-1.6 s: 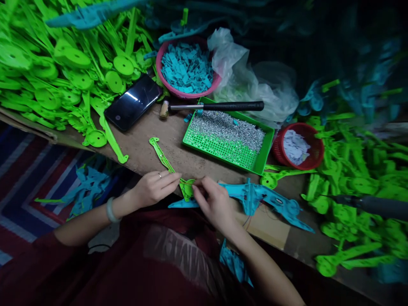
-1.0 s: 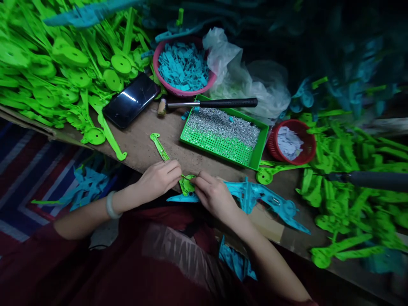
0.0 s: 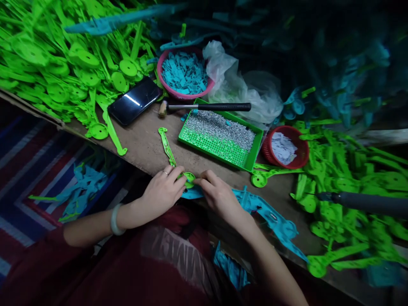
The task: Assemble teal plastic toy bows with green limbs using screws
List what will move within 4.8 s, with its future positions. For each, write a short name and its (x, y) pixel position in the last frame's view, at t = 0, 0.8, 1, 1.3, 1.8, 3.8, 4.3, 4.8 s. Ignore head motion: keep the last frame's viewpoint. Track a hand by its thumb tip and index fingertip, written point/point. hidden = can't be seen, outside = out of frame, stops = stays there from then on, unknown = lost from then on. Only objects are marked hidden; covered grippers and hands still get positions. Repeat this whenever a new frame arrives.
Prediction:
teal plastic bow body: (241, 199) (231, 194) (231, 191) (228, 191) (227, 191) (263, 208) (263, 208) (234, 202)
green limb half: (171, 157) (159, 151) (160, 150) (162, 149) (163, 149) hidden hidden (161, 142)
translucent plastic blade insert: hidden hidden hidden hidden hidden hidden (224, 196) (186, 174)
left hand: (184, 186)/(186, 179) (178, 181)/(173, 179) (177, 183)/(186, 177) (186, 186)/(186, 177) (186, 188)/(188, 183) unknown
right hand: (199, 186)/(192, 184) (194, 185)/(187, 180) (194, 181)/(187, 175) (200, 183)/(190, 180) (199, 187)/(192, 183) unknown

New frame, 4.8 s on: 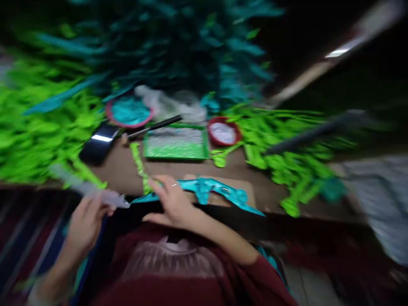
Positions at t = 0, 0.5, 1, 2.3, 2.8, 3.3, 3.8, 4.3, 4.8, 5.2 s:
teal plastic bow body: (203, 189) (203, 188) (203, 184) hidden hidden (176, 193) (176, 193) (179, 190) (176, 189) (180, 188)
green limb half: (140, 168) (157, 182) (152, 189) (162, 171) (162, 171) (162, 171) hidden hidden hidden hidden
translucent plastic blade insert: (168, 185) (143, 183) (143, 187) (153, 173) (153, 173) (153, 173) (153, 173) (154, 177) (145, 178) (144, 177)
green limb cover half: hidden hidden hidden hidden outside outside (134, 168) (141, 179) (148, 178) (147, 176)
right hand: (137, 221)/(140, 183) (158, 207)/(149, 183) (161, 209)/(153, 188) unknown

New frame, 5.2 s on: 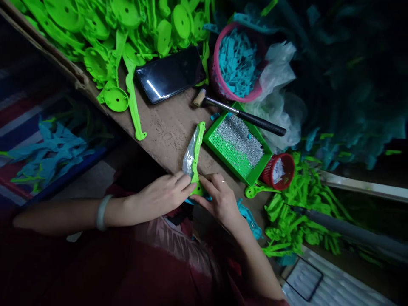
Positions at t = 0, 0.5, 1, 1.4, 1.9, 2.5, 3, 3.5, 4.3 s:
teal plastic bow body: (237, 208) (237, 208) (233, 208) (236, 209) (242, 212) (228, 212) (242, 227) (282, 236) (297, 226)
translucent plastic blade insert: (190, 155) (191, 151) (192, 151) (191, 152) (188, 159) (185, 170) (186, 168) (181, 160) (176, 161)
green limb cover half: (196, 159) (198, 158) (198, 157) (198, 158) (195, 162) (194, 172) (195, 174) (191, 165) (186, 167)
left hand: (180, 191)/(196, 183) (183, 189)/(195, 194) (191, 190)/(190, 191) (190, 196)/(193, 196) (184, 200)/(188, 203) (178, 207)/(180, 208) (197, 181)/(188, 185) (195, 183)/(191, 178) (198, 185)/(191, 178)
right hand: (193, 195)/(195, 177) (192, 194)/(197, 176) (191, 194)/(195, 176) (199, 196)/(201, 178) (216, 168)/(205, 179) (200, 143)/(199, 152) (203, 156)/(200, 159) (196, 191)/(194, 178) (204, 200)/(202, 193)

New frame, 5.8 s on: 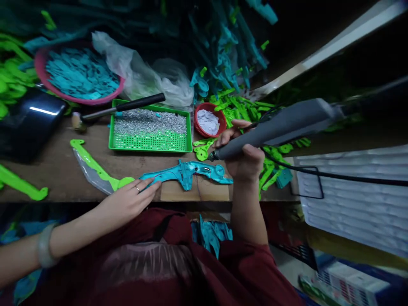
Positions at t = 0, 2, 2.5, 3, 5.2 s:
teal plastic bow body: (186, 173) (164, 175) (163, 177) (157, 177) (170, 173)
green limb cover half: (98, 167) (119, 168) (120, 169) (116, 181) (124, 171)
gray electric screwdriver: (277, 129) (164, 225) (138, 221) hidden hidden
left hand: (142, 199)/(155, 194) (127, 199)/(141, 192) (129, 203)/(136, 188) (116, 144)/(122, 145) (134, 200)/(144, 192)
right hand: (245, 140)/(233, 121) (146, 228)/(146, 223) (141, 241)/(141, 225) unknown

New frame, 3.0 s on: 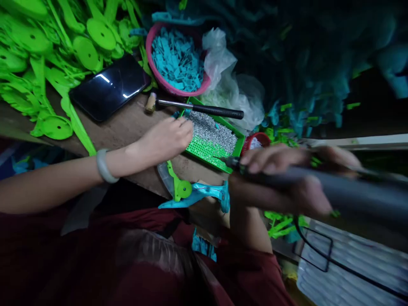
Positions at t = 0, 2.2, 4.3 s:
green limb cover half: (173, 176) (170, 161) (169, 164)
left hand: (192, 142)/(190, 143) (176, 199)/(187, 195) (175, 208)/(184, 200)

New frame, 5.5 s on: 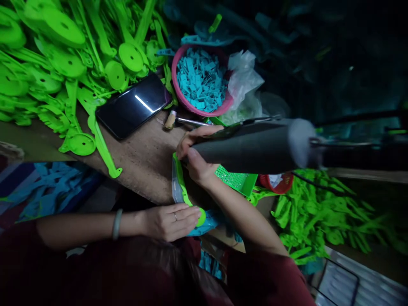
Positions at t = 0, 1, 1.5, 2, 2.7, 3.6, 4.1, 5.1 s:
teal plastic bow body: (214, 221) (231, 231) (214, 219) (231, 232) (231, 232) (231, 232) (231, 232) (237, 230)
translucent plastic blade insert: (176, 184) (186, 201) (190, 196) (203, 197) stops
green limb cover half: (183, 186) (214, 225) (202, 203) (215, 203) stops
gray electric screwdriver: (252, 146) outside stops
thin electrical wires: hidden hidden (241, 268) (244, 280) (231, 213) (317, 281) (306, 281) (284, 283)
left hand: (189, 230)/(198, 224) (201, 217)/(215, 205) (185, 210)/(201, 200) (239, 237)/(231, 230) (228, 220)/(230, 214) (221, 229)/(220, 219) outside (321, 197)/(319, 195)
right hand: (186, 151)/(180, 140) (214, 246)/(215, 241) (269, 301)/(258, 289) unknown

